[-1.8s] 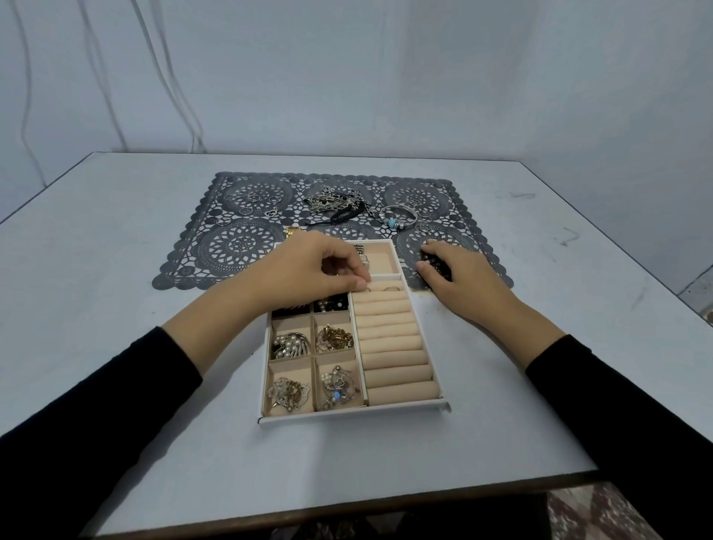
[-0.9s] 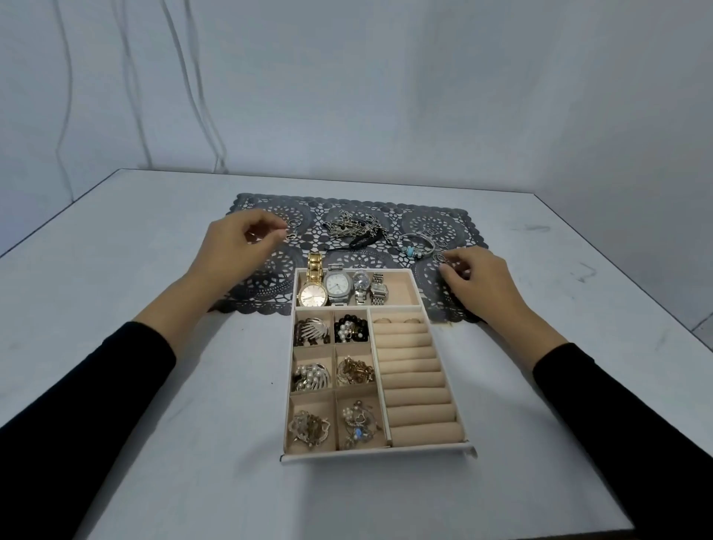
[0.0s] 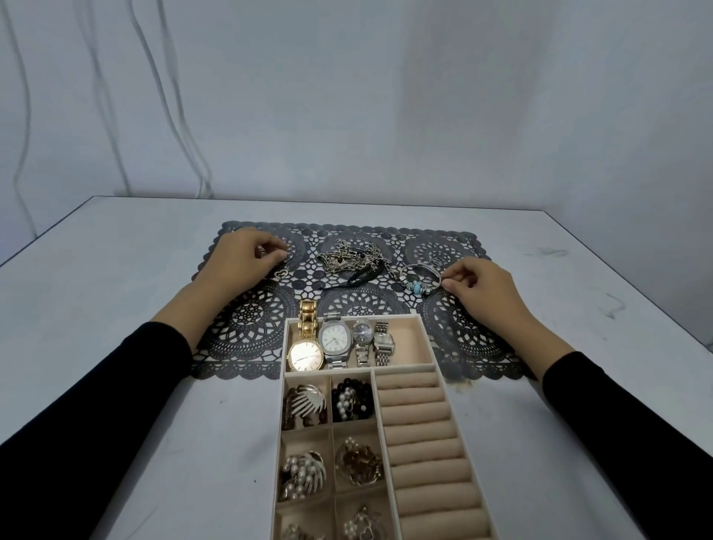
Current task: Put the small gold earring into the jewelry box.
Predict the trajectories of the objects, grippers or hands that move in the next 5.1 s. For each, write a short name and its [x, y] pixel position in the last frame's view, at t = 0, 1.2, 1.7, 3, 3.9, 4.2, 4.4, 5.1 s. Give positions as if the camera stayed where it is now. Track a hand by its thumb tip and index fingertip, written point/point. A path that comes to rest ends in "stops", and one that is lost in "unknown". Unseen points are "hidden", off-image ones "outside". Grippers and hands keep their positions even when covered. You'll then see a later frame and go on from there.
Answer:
small gold earring: [442, 277] [459, 269] [473, 301] [434, 405] stops
small thin silver earring: [285, 251] [282, 232] [314, 257] [367, 309] [367, 308] [366, 309] [370, 320] [409, 402]
left hand: [285, 250]/[286, 244] [284, 234]/[282, 230] [314, 261]/[311, 253] [360, 309]/[361, 298] [361, 310]/[360, 298] [359, 313]/[361, 303] [364, 324]/[365, 312] [408, 399]/[408, 387]
right hand: [443, 281]/[442, 278] [459, 270]/[460, 263] [474, 304]/[474, 293] [436, 388]/[432, 384] [431, 399]/[429, 389] [467, 338]/[456, 331] [468, 339]/[462, 318] [458, 351]/[457, 335]

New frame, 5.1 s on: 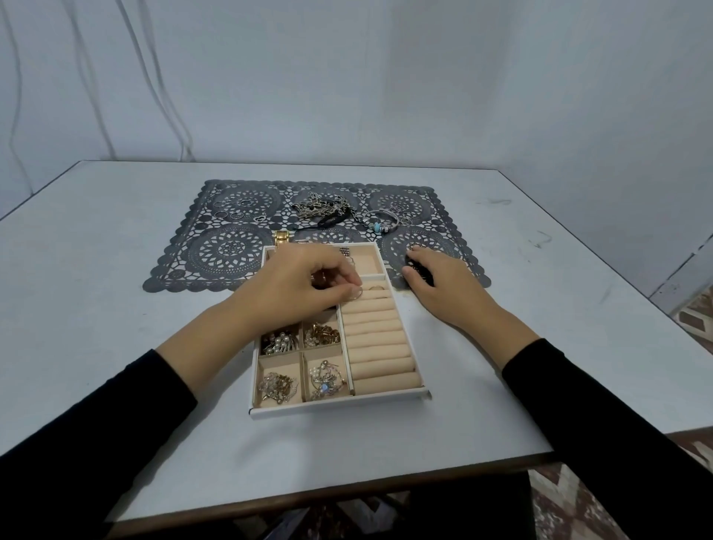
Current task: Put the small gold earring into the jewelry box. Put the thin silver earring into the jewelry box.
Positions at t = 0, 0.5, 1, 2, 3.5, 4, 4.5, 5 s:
thin gold earring: hidden hidden hidden hidden hidden [251, 200] [254, 197] [259, 187]
left hand: [359, 290]/[359, 282] [355, 291]/[362, 286] [356, 291]/[359, 285] [354, 294]/[359, 289] [245, 195]/[246, 193] [251, 197]/[250, 197] [250, 201]/[254, 197] [258, 190]/[256, 185]
right hand: [406, 267]/[407, 259] [406, 266]/[409, 262] [406, 267]/[408, 260] [406, 266]/[407, 259] [401, 209]/[397, 206] [398, 208]/[395, 205] [397, 199]/[395, 194] [394, 203]/[396, 197]

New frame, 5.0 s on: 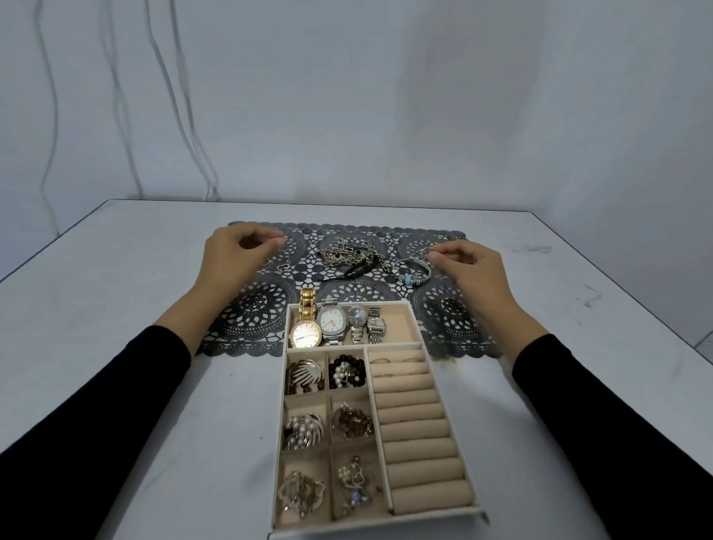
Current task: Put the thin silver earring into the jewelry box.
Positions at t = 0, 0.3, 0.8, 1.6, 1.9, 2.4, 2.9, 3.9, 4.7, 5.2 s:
thin silver earring: [429, 255] [436, 268] [421, 351] [415, 388] stops
thin gold earring: [285, 237] [286, 246] [341, 285] [355, 307] [357, 308] [359, 311] [361, 313] [368, 323] [398, 371] [398, 394]
left hand: [284, 241]/[282, 235] [287, 250]/[284, 240] [336, 292]/[339, 280] [352, 313]/[352, 302] [354, 315]/[355, 303] [356, 317]/[356, 304] [357, 317]/[356, 305] [368, 329]/[367, 314] [396, 376]/[396, 364] [398, 393]/[403, 385]
right hand: [429, 257]/[431, 250] [442, 272]/[442, 262] [429, 354]/[427, 340] [422, 386]/[420, 382] [425, 388]/[421, 385] [425, 391]/[419, 383] [424, 388]/[418, 381] [433, 359]/[419, 345] [439, 328]/[443, 320] [438, 326]/[439, 312]

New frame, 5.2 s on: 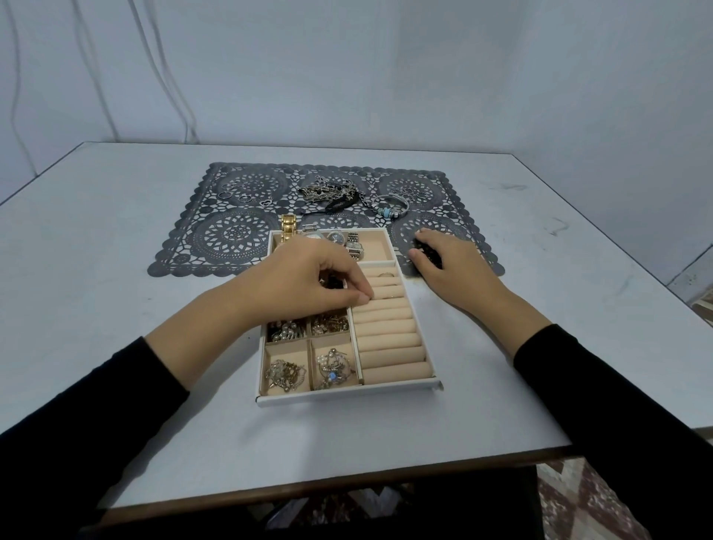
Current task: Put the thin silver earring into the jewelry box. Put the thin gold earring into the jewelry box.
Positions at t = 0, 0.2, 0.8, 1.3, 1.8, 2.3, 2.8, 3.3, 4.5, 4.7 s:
left hand: [370, 296]/[375, 290] [366, 292]/[373, 289] [370, 293]/[371, 288] [369, 295]/[370, 291] [369, 296]/[370, 290] [319, 212]/[321, 206] [248, 192]/[248, 189] [257, 195]/[252, 191] [264, 197]/[260, 191] [264, 195]/[262, 190]
right hand: [412, 249]/[414, 239] [412, 248]/[413, 239] [412, 250]/[413, 240] [413, 250]/[413, 240] [412, 248]/[413, 239] [418, 220]/[418, 213] [416, 198]/[419, 193] [428, 191]/[424, 188] [419, 185]/[420, 181] [416, 186]/[417, 182]

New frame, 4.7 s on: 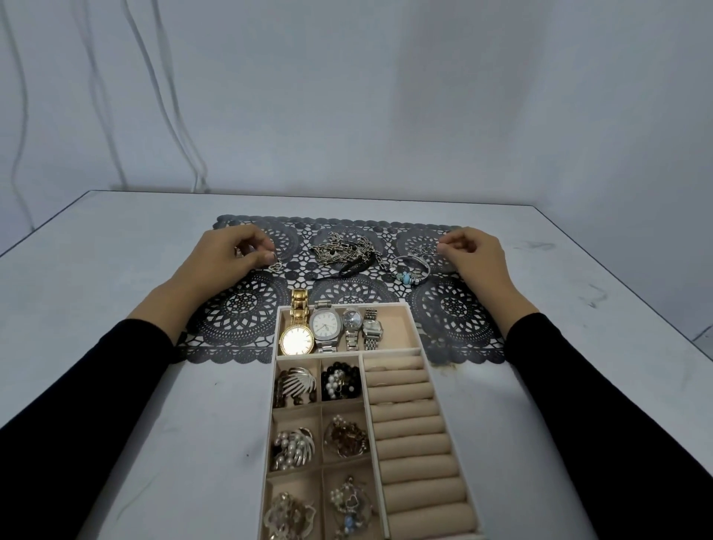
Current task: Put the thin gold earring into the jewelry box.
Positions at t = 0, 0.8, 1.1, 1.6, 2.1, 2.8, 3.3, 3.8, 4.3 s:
silver hoop earring: [439, 244] [432, 276] [425, 341] [422, 408] [420, 414] [423, 408] [424, 412] stops
thin hoop earring: [274, 253] [289, 261] [311, 285] [322, 290] [328, 295] [330, 297] [332, 296] [338, 302] [369, 333]
left hand: [274, 258]/[272, 252] [288, 266]/[282, 262] [309, 291]/[302, 285] [319, 297]/[314, 293] [323, 302]/[317, 297] [326, 304]/[322, 300] [329, 304]/[324, 299] [337, 312]/[333, 306] [369, 342]/[362, 336]
right hand: [438, 248]/[439, 245] [436, 282]/[440, 274] [433, 346]/[432, 336] [429, 410]/[429, 402] [431, 415]/[427, 410] [428, 407]/[421, 399] [425, 416]/[420, 407] [428, 410]/[422, 401] [455, 325]/[444, 307]

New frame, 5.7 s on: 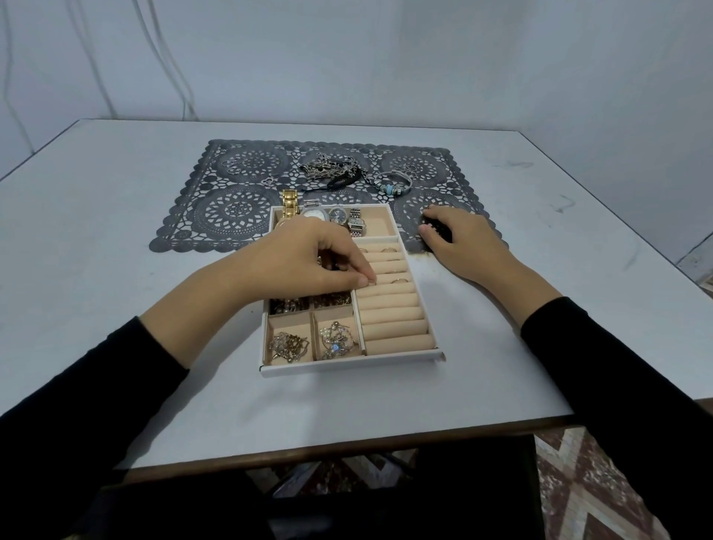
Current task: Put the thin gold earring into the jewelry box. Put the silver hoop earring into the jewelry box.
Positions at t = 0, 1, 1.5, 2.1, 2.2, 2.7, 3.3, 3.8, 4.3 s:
left hand: [371, 280]/[379, 272] [373, 279]/[376, 274] [300, 180]/[300, 175] [245, 163]/[242, 158] [240, 155]/[236, 150] [249, 153]/[247, 153] [251, 158]/[244, 153] [248, 162]/[241, 162] [248, 158]/[243, 151]
right hand: [426, 224]/[423, 213] [425, 224]/[423, 215] [422, 208]/[424, 200] [421, 172]/[421, 164] [417, 169]/[418, 161] [406, 162]/[404, 161] stops

